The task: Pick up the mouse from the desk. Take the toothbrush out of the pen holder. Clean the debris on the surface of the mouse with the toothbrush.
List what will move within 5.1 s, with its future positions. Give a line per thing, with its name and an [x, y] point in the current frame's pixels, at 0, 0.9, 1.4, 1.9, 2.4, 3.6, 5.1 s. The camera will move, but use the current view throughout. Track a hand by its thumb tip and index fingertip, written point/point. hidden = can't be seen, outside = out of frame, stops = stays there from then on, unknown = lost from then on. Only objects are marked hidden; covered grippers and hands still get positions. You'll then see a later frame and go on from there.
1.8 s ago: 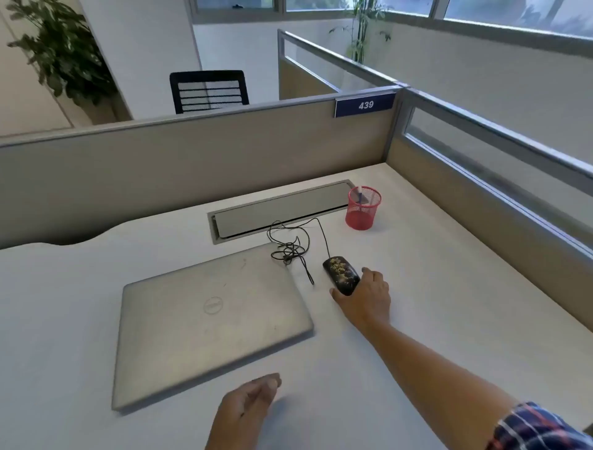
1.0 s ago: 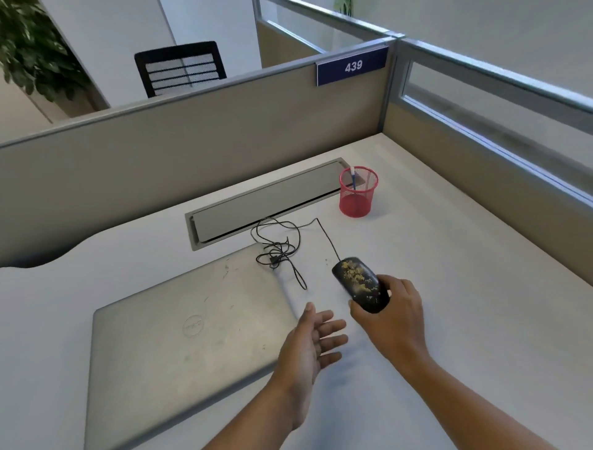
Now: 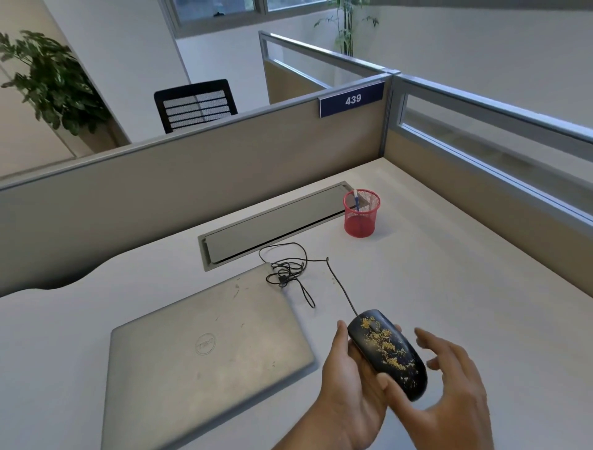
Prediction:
black wired computer mouse: [388, 354] hidden hidden hidden outside outside outside
blue toothbrush with white bristles: [358, 207] hidden hidden hidden outside hidden outside

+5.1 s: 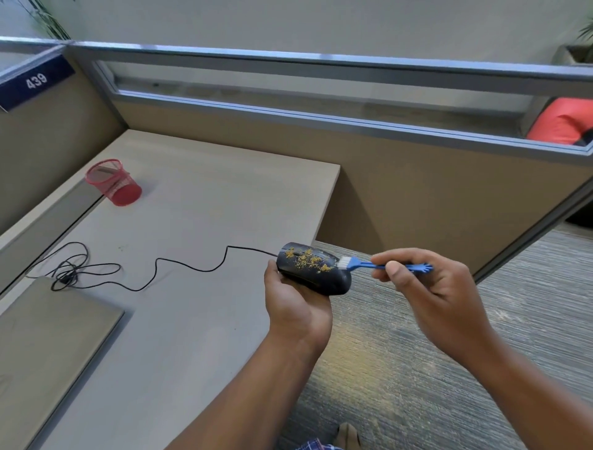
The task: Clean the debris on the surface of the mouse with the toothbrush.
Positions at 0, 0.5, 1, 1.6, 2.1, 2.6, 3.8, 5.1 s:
black wired computer mouse: [313, 268] [313, 271] [314, 273] [306, 266] [308, 265] [306, 264] [295, 262] [295, 267]
blue toothbrush with white bristles: [384, 266] [372, 268] [377, 257] [388, 270] [373, 274] [373, 268] [384, 265] [338, 317]
left hand: [275, 261]/[306, 247] [273, 265]/[306, 249] [273, 265]/[307, 250] [265, 262]/[297, 244] [269, 258]/[302, 241] [266, 258]/[299, 240] [256, 256]/[286, 238] [253, 264]/[291, 247]
right hand: [388, 258]/[376, 258] [377, 260]/[365, 262] [383, 243]/[369, 254] [394, 261]/[374, 263] [375, 265]/[361, 269] [377, 253]/[357, 263] [391, 250]/[370, 257] [339, 324]/[319, 313]

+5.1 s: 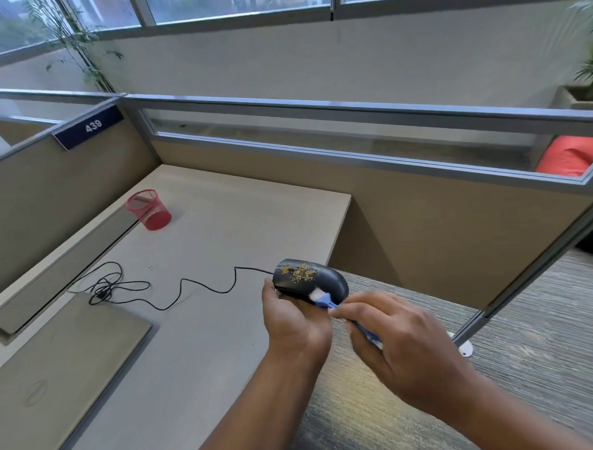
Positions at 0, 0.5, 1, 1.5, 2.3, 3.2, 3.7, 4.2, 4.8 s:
blue toothbrush with white bristles: [348, 318] [383, 298] [360, 266] [370, 271] [371, 276] [355, 276] [374, 287] [368, 281] [354, 270]
right hand: [349, 323]/[332, 315] [384, 296]/[368, 299] [362, 263]/[349, 267] [373, 267]/[357, 267] [373, 278]/[360, 278] [355, 275]/[342, 277] [373, 288]/[361, 289] [369, 278]/[359, 285] [354, 271]/[344, 278]

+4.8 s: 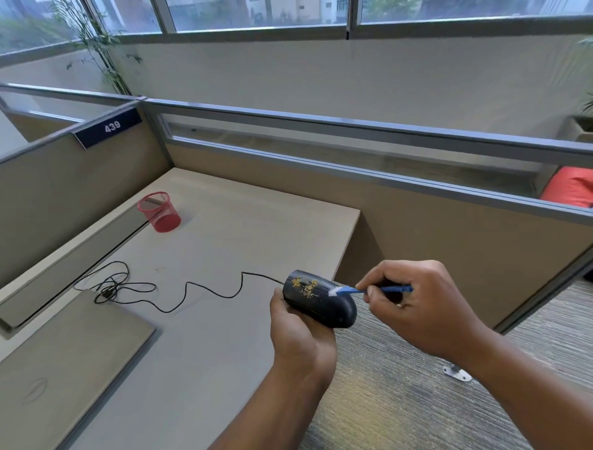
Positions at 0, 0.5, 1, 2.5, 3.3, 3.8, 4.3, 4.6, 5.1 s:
black wired computer mouse: [320, 299] [321, 299] [313, 291] [317, 294] [321, 299] [311, 293] [303, 288] [303, 287] [305, 292]
blue toothbrush with white bristles: [371, 289] [344, 289] [370, 301] [357, 295] [346, 267] [370, 279] [368, 267] [366, 284] [358, 283]
left hand: [280, 291]/[313, 278] [285, 287]/[320, 277] [276, 280]/[308, 269] [280, 283]/[313, 272] [282, 286]/[314, 273] [271, 283]/[305, 269] [266, 282]/[293, 266] [265, 282]/[293, 266] [266, 285]/[296, 272]
right hand: [371, 290]/[360, 296] [348, 291]/[341, 297] [370, 298]/[364, 307] [359, 293]/[354, 303] [346, 267]/[341, 273] [367, 277]/[362, 282] [365, 264]/[360, 269] [365, 283]/[361, 288] [361, 292]/[353, 293]

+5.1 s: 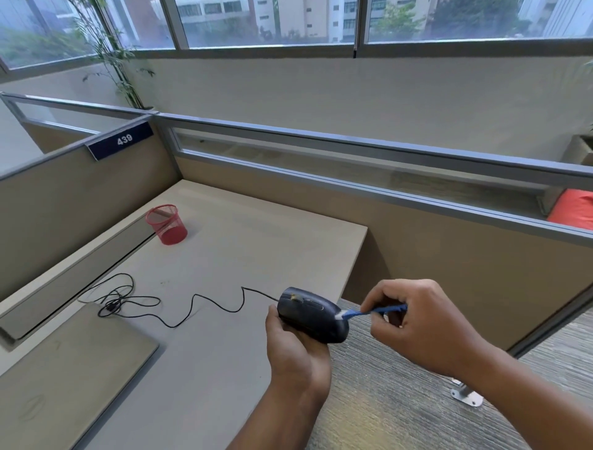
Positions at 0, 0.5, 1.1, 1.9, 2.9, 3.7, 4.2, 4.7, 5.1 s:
blue toothbrush with white bristles: [371, 311] [371, 329] [308, 297] [313, 301] [330, 289] [332, 283] [332, 273] [316, 283] [312, 281]
left hand: [273, 307]/[304, 293] [260, 307]/[288, 292] [272, 306]/[305, 293] [268, 305]/[304, 292] [269, 310]/[303, 292] [270, 311]/[303, 294] [261, 305]/[291, 292] [267, 308]/[298, 292] [263, 306]/[294, 288]
right hand: [373, 321]/[365, 321] [376, 334]/[366, 337] [305, 296]/[301, 301] [315, 308]/[306, 310] [332, 291]/[326, 295] [331, 284]/[324, 288] [330, 276]/[324, 280] [317, 285]/[310, 289] [314, 286]/[303, 289]

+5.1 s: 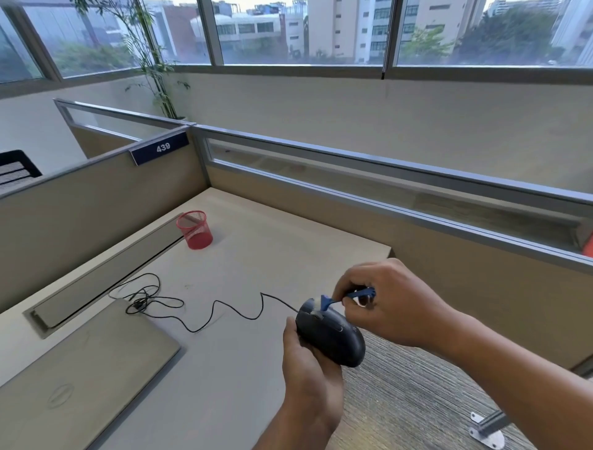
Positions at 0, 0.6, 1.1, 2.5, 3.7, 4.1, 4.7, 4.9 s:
black wired computer mouse: [330, 333] [322, 324] [328, 327] [343, 329] [332, 320] [341, 324] [333, 324] [338, 327]
blue toothbrush with white bristles: [345, 298] [384, 303] [402, 332] [367, 311] [372, 316] [354, 299] [356, 312] [346, 291]
left hand: [290, 318]/[322, 303] [280, 313]/[314, 300] [287, 318]/[321, 302] [303, 313]/[337, 307] [296, 304]/[322, 298] [303, 307]/[333, 304] [295, 306]/[329, 299] [300, 307]/[329, 296]
right hand: [347, 303]/[335, 305] [384, 303]/[377, 309] [402, 335]/[390, 336] [368, 320]/[357, 322] [378, 324]/[359, 329] [359, 303]/[343, 306] [360, 313]/[342, 318] [346, 293]/[330, 292]

